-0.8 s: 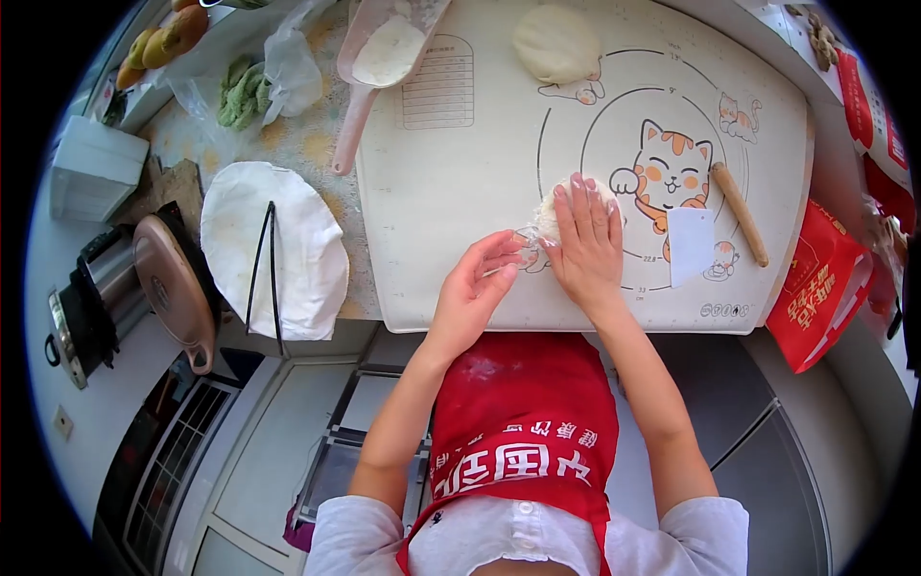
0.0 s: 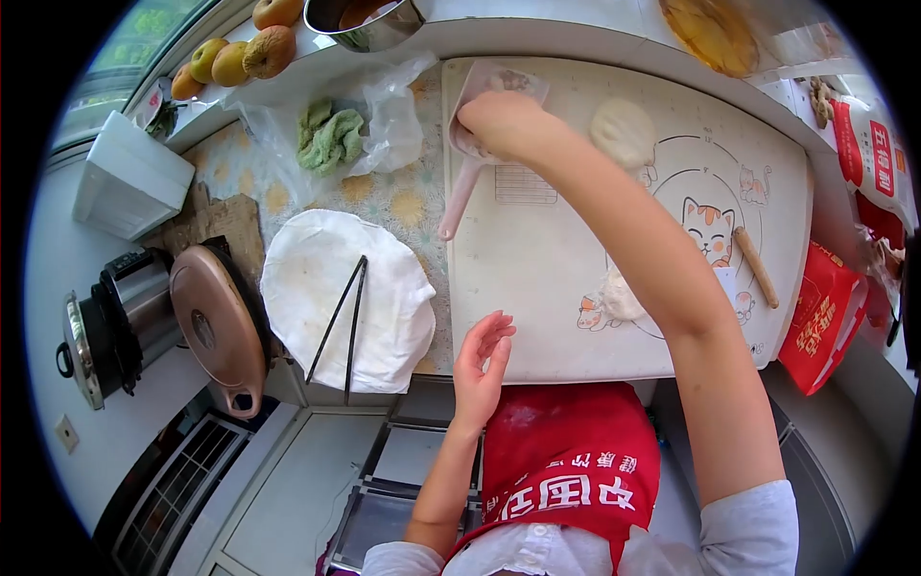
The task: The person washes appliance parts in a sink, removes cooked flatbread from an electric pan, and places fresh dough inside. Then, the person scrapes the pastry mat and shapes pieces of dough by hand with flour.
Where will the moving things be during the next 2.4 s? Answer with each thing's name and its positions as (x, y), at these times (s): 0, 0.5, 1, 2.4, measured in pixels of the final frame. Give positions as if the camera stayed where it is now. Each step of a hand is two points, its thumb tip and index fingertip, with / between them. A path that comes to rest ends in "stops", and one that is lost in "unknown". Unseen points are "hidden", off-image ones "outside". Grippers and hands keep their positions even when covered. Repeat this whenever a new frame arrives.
left hand: (506, 342)/(499, 313) (512, 526)/(465, 452) (691, 568)/(633, 530) (620, 408)/(606, 382)
right hand: (482, 133)/(480, 133) (591, 211)/(591, 201) (667, 311)/(665, 287) (657, 315)/(650, 301)

